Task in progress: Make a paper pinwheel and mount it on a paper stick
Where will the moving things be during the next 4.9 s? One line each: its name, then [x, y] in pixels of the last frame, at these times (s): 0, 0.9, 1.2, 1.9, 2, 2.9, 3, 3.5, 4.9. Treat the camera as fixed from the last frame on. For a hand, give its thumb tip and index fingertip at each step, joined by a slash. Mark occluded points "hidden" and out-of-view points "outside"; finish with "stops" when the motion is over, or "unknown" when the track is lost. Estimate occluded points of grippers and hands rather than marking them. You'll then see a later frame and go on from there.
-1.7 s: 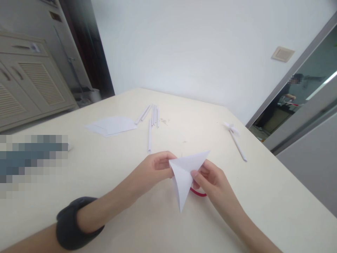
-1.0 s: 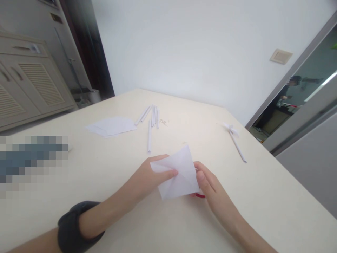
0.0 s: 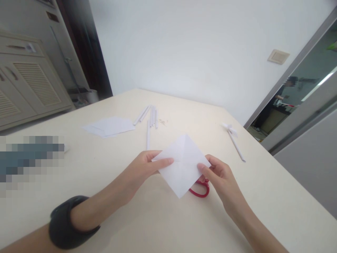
creased white paper square: [182, 164] [186, 157] [183, 152] [176, 143] [175, 143] [188, 165] [188, 165] [186, 166] [177, 142]
left hand: [170, 161]/[179, 158] [169, 152]/[169, 165] [164, 146]/[170, 150] [159, 141]/[163, 144] [158, 141]/[162, 146] [139, 136]/[131, 116] [122, 133]/[108, 114] [113, 134]/[96, 115] [156, 145]/[152, 162]
right hand: [199, 163]/[201, 171] [208, 155]/[197, 157] [205, 158]/[197, 161] [199, 182]/[196, 177] [198, 181]/[195, 177] [198, 163]/[199, 170] [198, 165]/[199, 172] [198, 165]/[197, 170] [192, 175]/[193, 169]

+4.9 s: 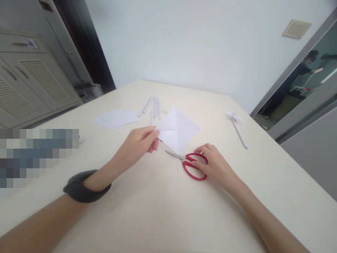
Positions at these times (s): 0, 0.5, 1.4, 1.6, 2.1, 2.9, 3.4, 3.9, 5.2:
creased white paper square: [177, 130] [174, 124] [164, 112] [164, 109] [163, 111] [169, 117] [174, 121] stops
red-handled scissors: [189, 162] [192, 161] [204, 152] [205, 152] [199, 160] [192, 172] stops
left hand: [158, 133]/[156, 148] [154, 128]/[151, 144] [146, 120]/[145, 135] [144, 120]/[144, 134] [143, 122]/[141, 137] [149, 125]/[144, 146] [153, 129]/[147, 148] [154, 129]/[147, 148] [154, 129]/[149, 146]
right hand: [193, 160]/[194, 155] [194, 160]/[195, 162] [205, 147]/[191, 152] [209, 146]/[192, 150] [193, 158]/[186, 160] [182, 167]/[188, 182] [185, 164]/[181, 178] stops

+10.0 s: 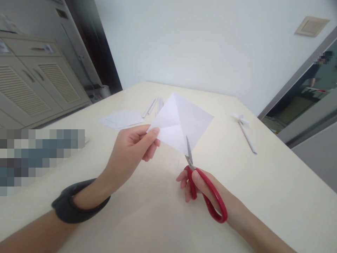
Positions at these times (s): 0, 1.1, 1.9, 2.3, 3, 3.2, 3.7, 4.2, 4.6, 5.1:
left hand: [157, 131]/[154, 151] [158, 133]/[148, 156] stops

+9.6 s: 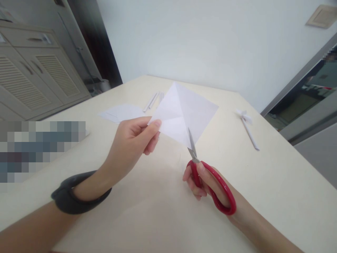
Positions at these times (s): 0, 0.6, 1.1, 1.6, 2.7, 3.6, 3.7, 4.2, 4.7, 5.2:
creased white paper square: [183, 115] [184, 117] [182, 118] [182, 117] [184, 120] [184, 121] [183, 121] [183, 120] [183, 120] [184, 122]

